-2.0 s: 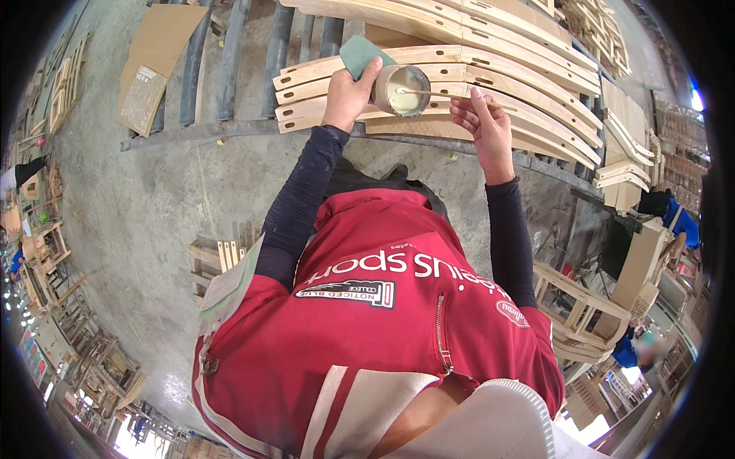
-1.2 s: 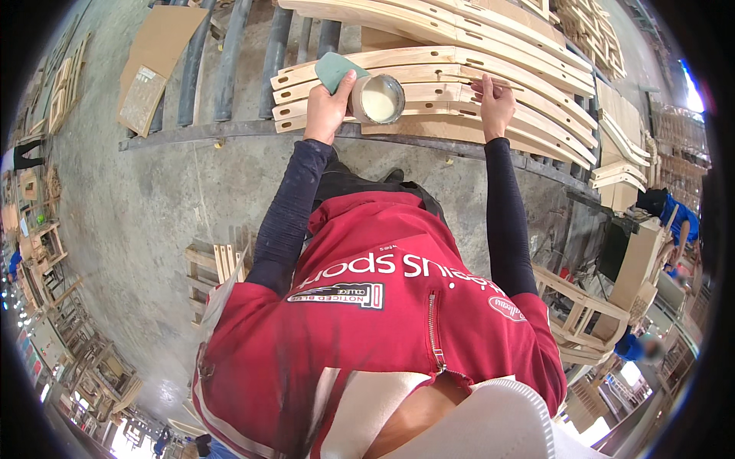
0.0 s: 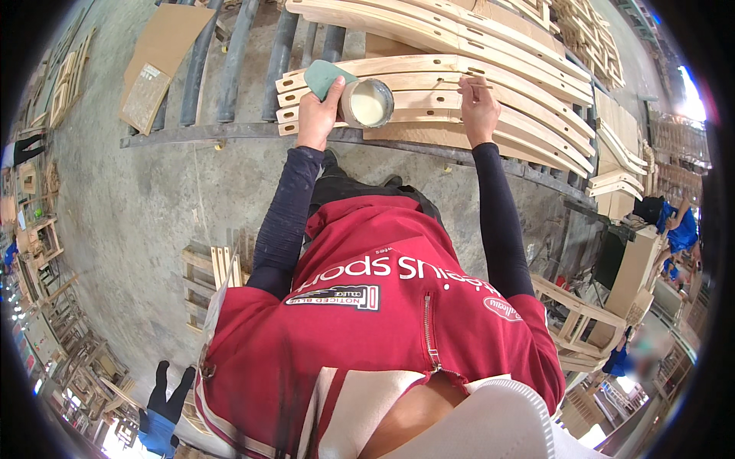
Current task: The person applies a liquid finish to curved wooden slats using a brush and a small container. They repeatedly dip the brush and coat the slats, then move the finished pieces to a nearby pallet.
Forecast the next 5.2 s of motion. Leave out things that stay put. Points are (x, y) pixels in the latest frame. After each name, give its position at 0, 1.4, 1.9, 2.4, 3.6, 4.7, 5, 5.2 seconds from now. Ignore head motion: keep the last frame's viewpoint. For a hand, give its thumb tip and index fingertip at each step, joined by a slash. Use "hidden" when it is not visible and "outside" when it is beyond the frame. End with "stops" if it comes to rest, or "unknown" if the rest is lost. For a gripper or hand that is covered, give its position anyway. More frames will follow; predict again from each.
small round container of cream liquid: (366, 102) (374, 75) (371, 70) (372, 66) (362, 67) (390, 46) (391, 49) (380, 49)
thin wooden brush stick: (466, 83) (427, 86) (485, 84) (475, 82) (466, 70) (443, 54) (447, 53) (488, 46)
flat green pad: (325, 78) (338, 41) (339, 40) (340, 36) (327, 39) (357, 13) (358, 16) (345, 19)
left hand: (343, 78)/(346, 88) (353, 44)/(356, 57) (354, 41)/(356, 53) (355, 37)/(357, 50) (342, 39)/(345, 52) (370, 15)/(370, 33) (371, 17)/(370, 35) (360, 20)/(359, 36)
right hand: (463, 81)/(465, 83) (445, 83)/(438, 83) (493, 81)/(492, 83) (488, 80)/(487, 84) (464, 67)/(466, 69) (463, 51)/(457, 54) (470, 52)/(462, 51) (493, 42)/(488, 42)

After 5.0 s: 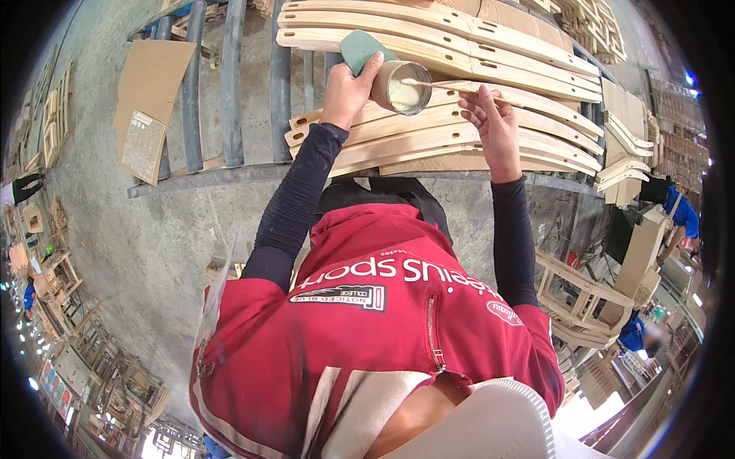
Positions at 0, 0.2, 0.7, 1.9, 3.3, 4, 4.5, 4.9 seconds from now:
small round container of cream liquid: (403, 87) (391, 88) (372, 93) (360, 97) (398, 77) (372, 89) (369, 89) (364, 92)
thin wooden brush stick: (463, 91) (504, 74) (490, 66) (477, 49) (454, 77) (488, 48) (489, 43) (472, 31)
flat green pad: (363, 50) (348, 55) (330, 65) (315, 72) (354, 45) (329, 64) (326, 64) (318, 68)
left hand: (379, 55)/(377, 69) (366, 58)/(366, 70) (347, 65)/(351, 75) (332, 72)/(337, 83) (373, 49)/(372, 63) (345, 62)/(349, 76) (342, 63)/(346, 74) (335, 69)/(339, 80)
right hand: (487, 90)/(479, 88) (510, 71)/(504, 69) (495, 58)/(494, 63) (474, 42)/(481, 49) (479, 74)/(472, 75) (495, 40)/(494, 45) (495, 35)/(493, 41) (470, 25)/(477, 33)

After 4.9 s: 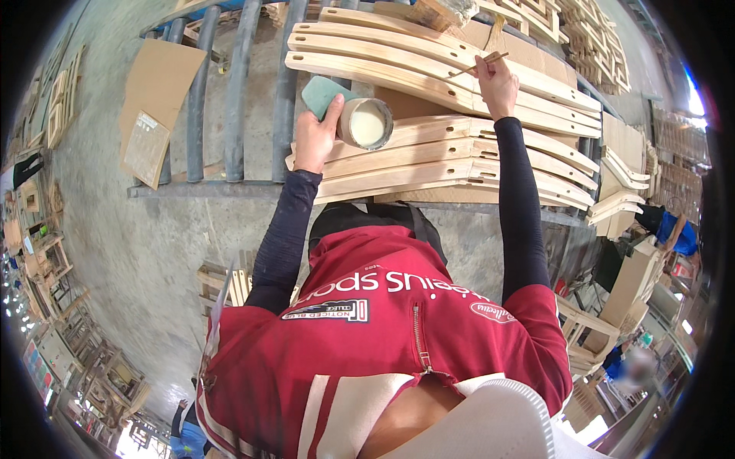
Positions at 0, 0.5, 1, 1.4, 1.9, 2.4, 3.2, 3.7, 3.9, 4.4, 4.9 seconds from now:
small round container of cream liquid: (365, 123) (359, 123) (381, 101) (388, 103) (389, 101) (369, 108) (360, 111) (343, 120) (336, 124) (315, 137) (346, 166)
thin wooden brush stick: (478, 65) (480, 67) (455, 112) (445, 114) (461, 94) (496, 59) (484, 46) (479, 38) (477, 37) (515, 98) (477, 187)
flat green pad: (323, 95) (317, 98) (338, 71) (342, 70) (342, 70) (326, 83) (317, 89) (298, 102) (291, 107) (275, 118) (315, 135)
left hand: (339, 98)/(342, 109) (331, 98)/(336, 108) (354, 77)/(354, 85) (358, 72)/(362, 88) (360, 72)/(364, 86) (341, 82)/(348, 95) (331, 85)/(338, 96) (312, 98)/(320, 111) (305, 102)/(314, 114) (291, 117)/(297, 121) (329, 139)/(333, 140)
right hand: (476, 59)/(483, 68) (483, 60)/(485, 64) (462, 106)/(460, 107) (462, 109)/(456, 109) (483, 88)/(473, 86) (501, 51)/(498, 58) (484, 39)/(489, 45) (477, 25)/(484, 34) (477, 25)/(481, 34) (513, 91)/(510, 86) (493, 193)/(487, 186)

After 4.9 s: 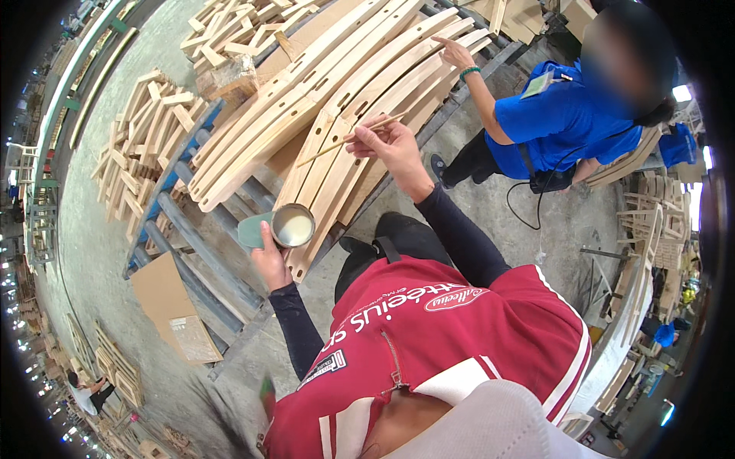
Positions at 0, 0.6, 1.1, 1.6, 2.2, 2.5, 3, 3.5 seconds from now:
small round container of cream liquid: (292, 226) (339, 211) (361, 212) (364, 202) (369, 188) (349, 209) (323, 249) (289, 270)
thin wooden brush stick: (350, 140) (402, 147) (428, 148) (461, 141) (470, 188) (450, 199) (385, 224) (346, 234)
flat green pad: (254, 231) (299, 214) (324, 217) (332, 198) (343, 169) (320, 196) (286, 252) (257, 284)
left hand: (261, 224)/(269, 221) (307, 207)/(314, 205) (333, 208)/(336, 207) (347, 192)/(347, 193) (359, 170)/(359, 169) (339, 192)/(343, 189) (294, 245)/(300, 241) (263, 277)/(269, 274)
right hand: (362, 128)/(357, 130) (414, 137)/(409, 138) (440, 141)/(433, 140) (472, 137)/(463, 135) (481, 188)/(474, 184) (467, 198)/(459, 194) (404, 216)/(396, 212) (359, 228)/(355, 223)

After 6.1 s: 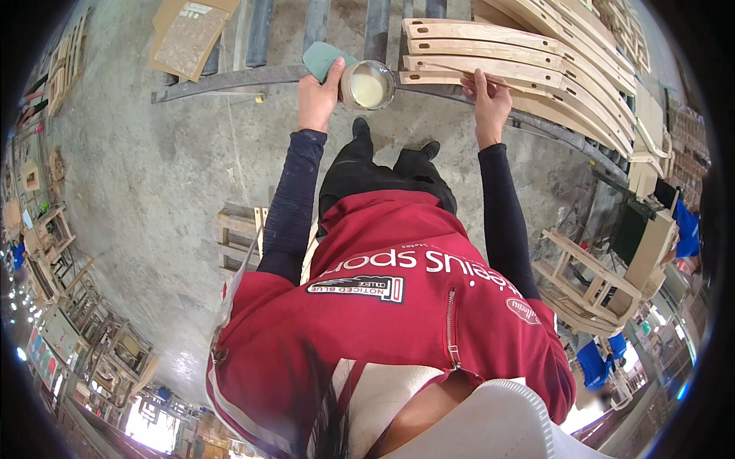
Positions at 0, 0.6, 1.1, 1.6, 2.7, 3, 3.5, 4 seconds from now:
small round container of cream liquid: (367, 86) (363, 80) (357, 80) (374, 63) (379, 62) (372, 68) (366, 70) (361, 72)
thin wooden brush stick: (465, 73) (463, 69) (453, 78) (450, 74) (478, 51) (470, 49) (474, 51) (469, 48)
flat green pad: (324, 61) (320, 57) (314, 57) (329, 34) (334, 34) (327, 42) (320, 47) (315, 49)
left hand: (342, 60)/(343, 74) (337, 57)/(339, 69) (331, 55)/(334, 72) (347, 37)/(346, 51) (351, 37)/(353, 50) (344, 41)/(349, 54) (338, 44)/(342, 58) (333, 45)/(338, 62)
right hand: (478, 71)/(477, 71) (460, 67)/(461, 69) (445, 72)/(447, 72) (465, 70)/(466, 70) (487, 47)/(481, 46) (473, 42)/(470, 44) (479, 46)/(478, 47) (472, 42)/(471, 45)

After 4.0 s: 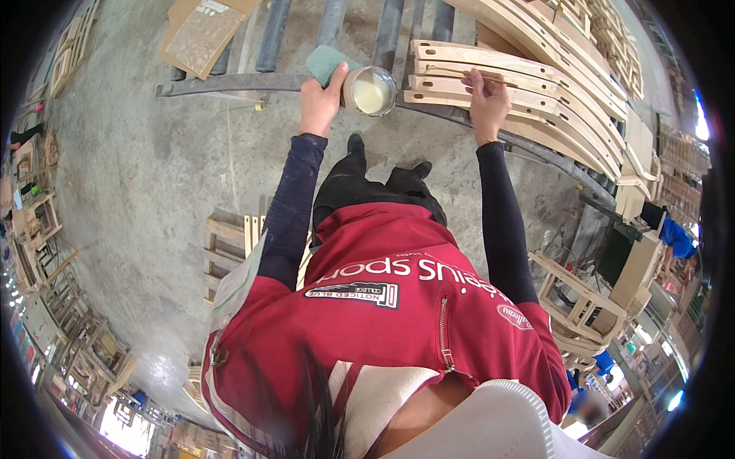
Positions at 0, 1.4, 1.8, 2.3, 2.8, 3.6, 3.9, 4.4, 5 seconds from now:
small round container of cream liquid: (369, 92) (396, 54) (401, 47) (387, 52) (374, 57) (370, 59) (365, 56) (373, 43) (405, 2)
thin wooden brush stick: (472, 76) (459, 67) (457, 55) (484, 60) (470, 63) (462, 58) (458, 56) (468, 57) (467, 16)
flat green pad: (327, 64) (354, 17) (362, 13) (350, 24) (335, 30) (331, 32) (325, 31) (334, 16) outside
left hand: (345, 63)/(347, 79) (373, 22)/(368, 41) (381, 15)/(378, 35) (365, 23)/(365, 39) (352, 31)/(353, 43) (347, 31)/(349, 47) (341, 29)/(343, 43) (350, 16)/(350, 34) outside
right hand: (475, 71)/(474, 74) (459, 64)/(457, 66) (480, 51)/(471, 53) (490, 56)/(485, 56) (480, 59)/(476, 63) (464, 55)/(466, 58) (453, 55)/(454, 56) (468, 57)/(468, 54) (471, 10)/(468, 14)

